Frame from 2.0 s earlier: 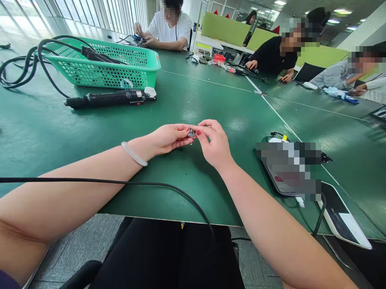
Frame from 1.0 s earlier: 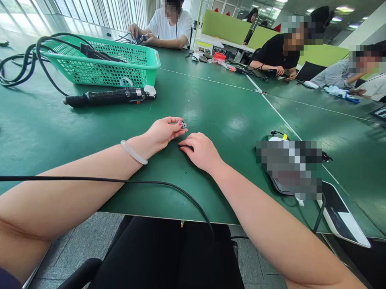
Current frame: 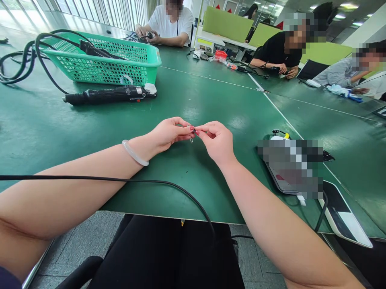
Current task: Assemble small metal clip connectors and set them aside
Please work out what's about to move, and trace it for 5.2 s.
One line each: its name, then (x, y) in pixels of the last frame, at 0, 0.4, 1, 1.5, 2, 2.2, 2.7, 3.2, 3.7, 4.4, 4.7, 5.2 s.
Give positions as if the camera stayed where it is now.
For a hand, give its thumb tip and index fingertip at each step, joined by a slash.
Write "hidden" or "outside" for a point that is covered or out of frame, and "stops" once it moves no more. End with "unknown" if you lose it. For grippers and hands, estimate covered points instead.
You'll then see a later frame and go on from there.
tiny silver metal clip: (192, 140) (192, 140) (193, 143) (194, 140) (196, 137) (196, 138) (200, 136) (195, 134) hidden hidden hidden hidden
left hand: (194, 129)/(189, 127) (189, 128)/(191, 122) (189, 131)/(192, 124) (189, 131)/(192, 125) (189, 130)/(192, 125) (189, 131)/(192, 125) (192, 137)/(194, 129) (194, 139)/(195, 132) stops
right hand: (198, 130)/(193, 130) (193, 138)/(191, 133) (195, 140)/(191, 141) (197, 137)/(193, 141) (199, 134)/(193, 136) (202, 133)/(196, 136) (205, 134)/(202, 138) (199, 132)/(196, 136) (201, 131)/(197, 136) (198, 134)/(195, 138) (198, 135)/(195, 138) (201, 132)/(196, 134)

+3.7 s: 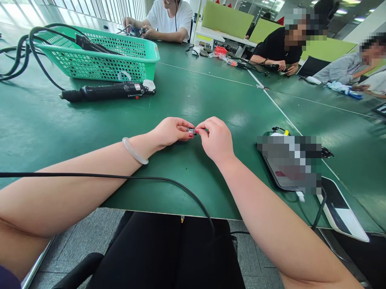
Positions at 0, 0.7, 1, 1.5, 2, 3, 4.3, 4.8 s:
small metal connector body: (191, 131) (191, 131) (190, 132) (192, 132) (192, 131) (189, 131) hidden (189, 120)
bunch of small metal parts: hidden hidden hidden hidden hidden hidden (96, 129) (185, 141)
right hand: (201, 128)/(196, 133) (197, 131)/(195, 135) (198, 132)/(194, 135) (200, 129)/(195, 131) (196, 136)/(196, 133) (188, 134)/(190, 131) (201, 126)/(201, 127) (202, 130)/(199, 132)

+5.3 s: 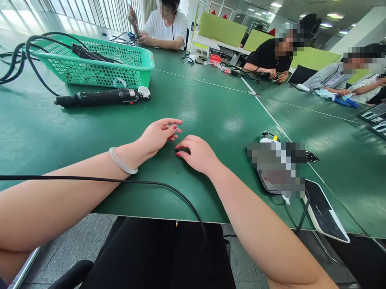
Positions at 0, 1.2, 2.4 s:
small metal connector body: (176, 132) (185, 137) (185, 135)
left hand: (178, 127)/(182, 124) (189, 139)/(194, 132) (187, 142)/(193, 130)
right hand: (178, 152)/(176, 151) (188, 135)/(187, 136) (187, 136)/(189, 138)

